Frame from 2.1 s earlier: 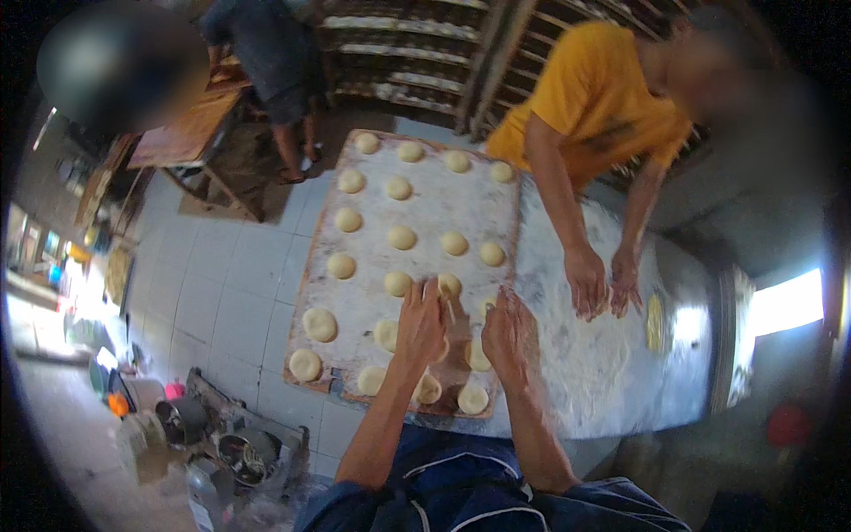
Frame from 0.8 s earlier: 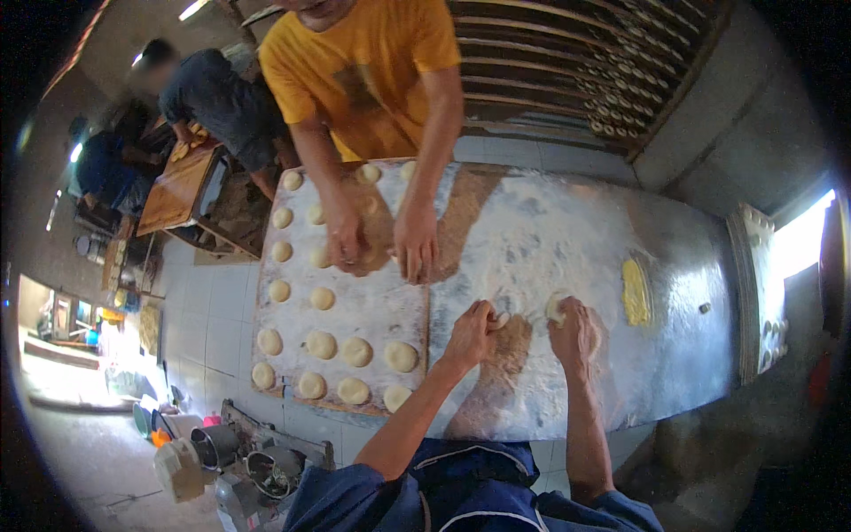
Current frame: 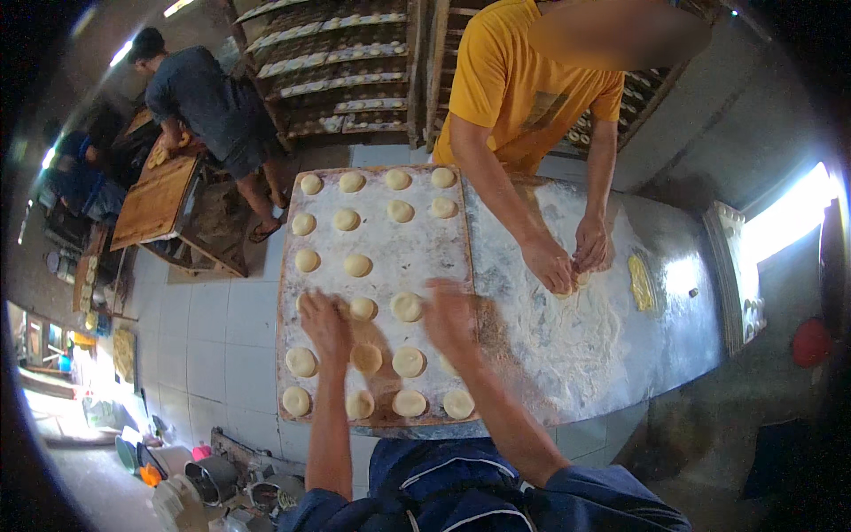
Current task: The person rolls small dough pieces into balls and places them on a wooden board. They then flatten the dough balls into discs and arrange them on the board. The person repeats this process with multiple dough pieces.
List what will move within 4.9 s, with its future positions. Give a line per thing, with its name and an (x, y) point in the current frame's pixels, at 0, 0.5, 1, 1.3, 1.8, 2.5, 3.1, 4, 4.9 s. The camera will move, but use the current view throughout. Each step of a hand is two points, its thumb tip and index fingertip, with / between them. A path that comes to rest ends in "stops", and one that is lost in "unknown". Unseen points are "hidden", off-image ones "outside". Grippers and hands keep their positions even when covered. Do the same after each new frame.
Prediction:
dough ball: (509, 306) (453, 309) stops
dough ball: (306, 305) (317, 313) (564, 315) (565, 325) (563, 324) (310, 305) stops
dough ball: (362, 309) (343, 329) (597, 321) (602, 329) (595, 320) (351, 300) stops
left hand: (337, 306)/(327, 288) (328, 315)/(320, 298) (557, 321)/(555, 301) (559, 346)/(561, 315) (549, 330)/(550, 314) (339, 369)/(324, 356) (380, 401)/(359, 378) (419, 317)/(410, 287) (431, 242)/(409, 227)
right hand: (422, 306)/(432, 284) (346, 338)/(347, 315) (590, 330)/(607, 308) (569, 348)/(590, 314) (587, 330)/(594, 317) (378, 370)/(370, 337) (423, 370)/(420, 334) (449, 320)/(464, 287) (444, 253)/(464, 228)

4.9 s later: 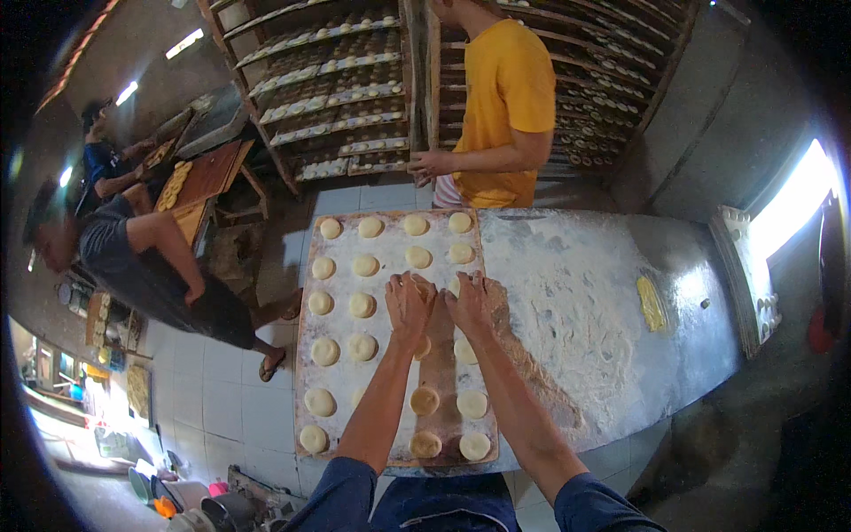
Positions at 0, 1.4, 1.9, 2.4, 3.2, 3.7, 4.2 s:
left hand: (431, 288)/(408, 275) (443, 453)/(435, 433) (386, 390)/(356, 373) (363, 310)/(342, 305) (332, 432)/(323, 421) (227, 423)/(226, 418) (352, 389)/(327, 359)
right hand: (444, 297)/(461, 270) (468, 455)/(464, 431) (522, 441)/(520, 431) (541, 460)/(543, 454) (543, 425)/(547, 412) (496, 356)/(495, 335) (413, 408)/(400, 368)

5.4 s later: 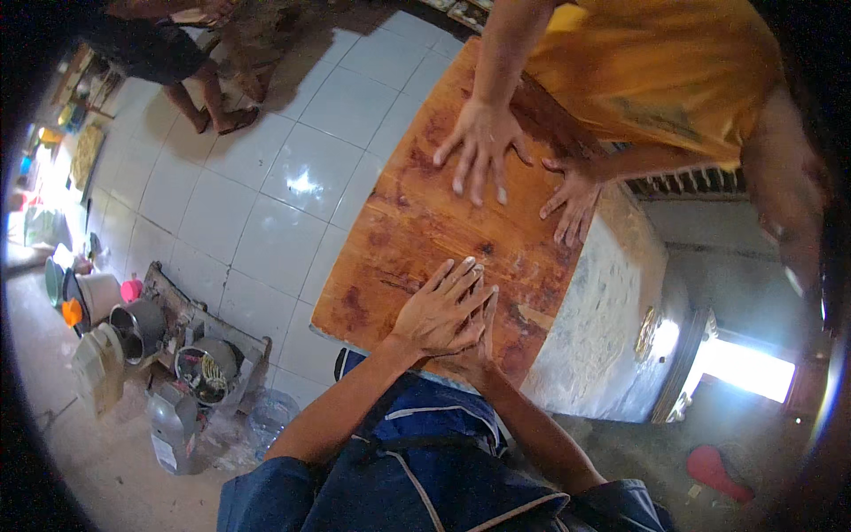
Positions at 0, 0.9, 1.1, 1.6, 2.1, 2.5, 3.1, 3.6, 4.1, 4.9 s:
left hand: (479, 321)/(489, 283) (511, 236)/(516, 197) (441, 172)/(424, 132) (423, 221)/(411, 184) (584, 444)/(593, 436) (631, 353)/(622, 329) (559, 292)/(548, 271) (421, 376)/(406, 355) (441, 245)/(429, 213) (635, 364)/(637, 336)
right hand: (424, 337)/(442, 287) (468, 252)/(489, 210) (508, 241)/(540, 214) (544, 325)/(569, 312) (584, 349)/(606, 341) (637, 352)/(624, 328) (572, 307)/(561, 278) (490, 220)/(520, 190) (472, 277)/(502, 238) (647, 366)/(631, 333)

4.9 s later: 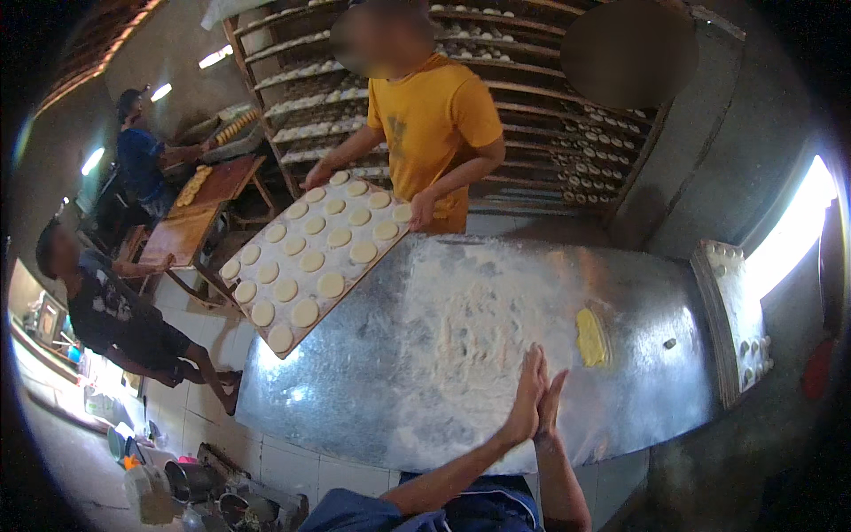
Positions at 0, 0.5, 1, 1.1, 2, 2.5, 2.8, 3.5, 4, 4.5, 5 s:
left hand: (534, 378)/(534, 349) (560, 369)/(545, 335) (396, 430)/(380, 423) (394, 432)/(381, 427) (390, 432)/(382, 427) (390, 434)/(383, 429) (391, 432)/(384, 427) (391, 432)/(384, 427) (389, 433)/(381, 429) (400, 437)/(390, 433) (330, 426)/(315, 423)
right hand: (566, 371)/(536, 351) (575, 369)/(527, 369) (643, 416)/(642, 412) (642, 411)/(641, 407) (644, 407)/(641, 406) (643, 406)/(640, 404) (647, 405)/(640, 406) (643, 403)/(634, 413) (643, 403)/(635, 409) (647, 406)/(642, 407) (595, 419)/(596, 408)

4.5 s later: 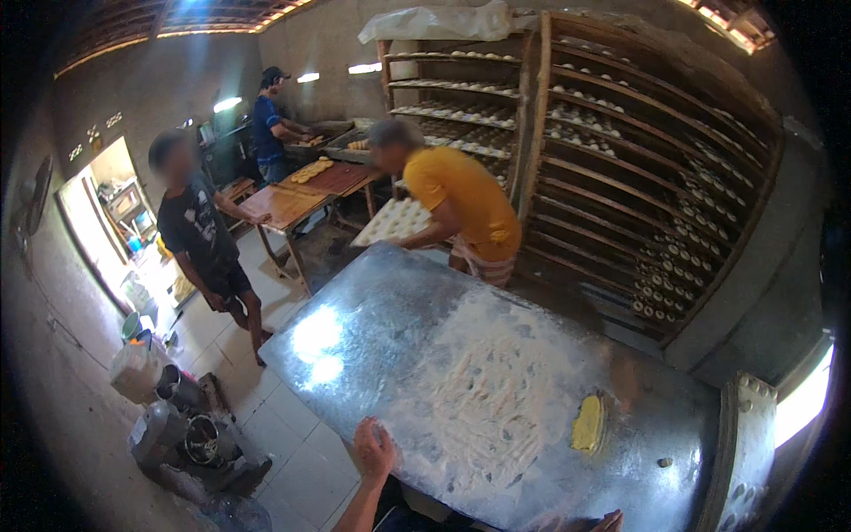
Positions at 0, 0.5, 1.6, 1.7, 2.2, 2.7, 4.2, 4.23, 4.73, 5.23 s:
dough ball: hidden hidden (324, 392) (327, 393) (458, 425) (450, 428) (331, 373) stops
dough ball: hidden hidden (353, 408) (346, 409) (494, 450) (488, 450) (360, 392) stops
dough ball: hidden hidden (344, 354) (344, 354) (344, 354) (344, 354) (356, 361) (355, 360) (451, 407) (454, 407)
dough ball: hidden hidden (375, 367) (375, 367) (375, 367) (375, 367) (378, 374) (375, 372) (487, 434) (491, 428)
left hand: (382, 430)/(376, 423) (332, 391)/(321, 383) (321, 400)/(320, 383) (324, 403)/(321, 387) (457, 433)/(460, 415) (449, 445)/(461, 425) (355, 366)/(348, 355) (356, 366)/(349, 355) (454, 409)/(455, 397) (443, 413)/(450, 397)
right hand: (617, 512)/(612, 513) (556, 493)/(562, 484) (351, 418)/(363, 404) (342, 416)/(352, 404) (485, 452)/(503, 444) (453, 464)/(486, 439) (372, 382)/(389, 372) (371, 383)/(388, 372) (485, 438)/(506, 426) (480, 438)/(497, 428)

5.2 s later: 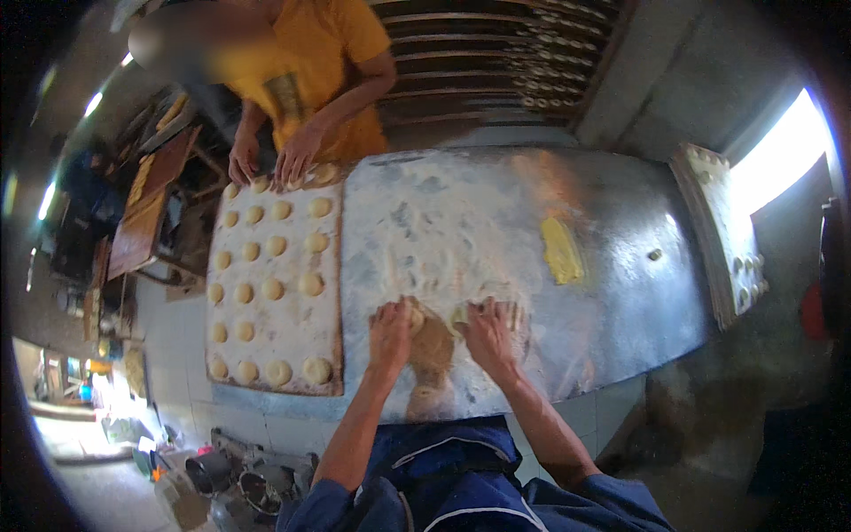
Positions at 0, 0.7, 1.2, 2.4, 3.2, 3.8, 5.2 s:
dough ball: (412, 315) (279, 332) stops
dough ball: (464, 315) (317, 325) stops
dough ball: (246, 371) (246, 371) (255, 372) (428, 332) (241, 365) stops
dough ball: (245, 331) (245, 331) (251, 331) (472, 335) (259, 333) stops
dough ball: (218, 368) (218, 368) (218, 368) (218, 368) (218, 368) (226, 371) (386, 346)
dough ball: (219, 332) (219, 332) (219, 332) (219, 332) (219, 332) (221, 338) (435, 338)
left hand: (405, 327)/(401, 306) (276, 335)/(266, 324) (261, 375)/(251, 367) (438, 349)/(436, 321) (260, 365)/(250, 356) (234, 372)/(225, 366) (380, 356)/(374, 338)
right hand: (459, 329)/(469, 308) (327, 323)/(330, 301) (254, 339)/(252, 327) (459, 355)/(464, 322) (259, 332)/(261, 314) (230, 357)/(231, 342) (427, 340)/(433, 325)

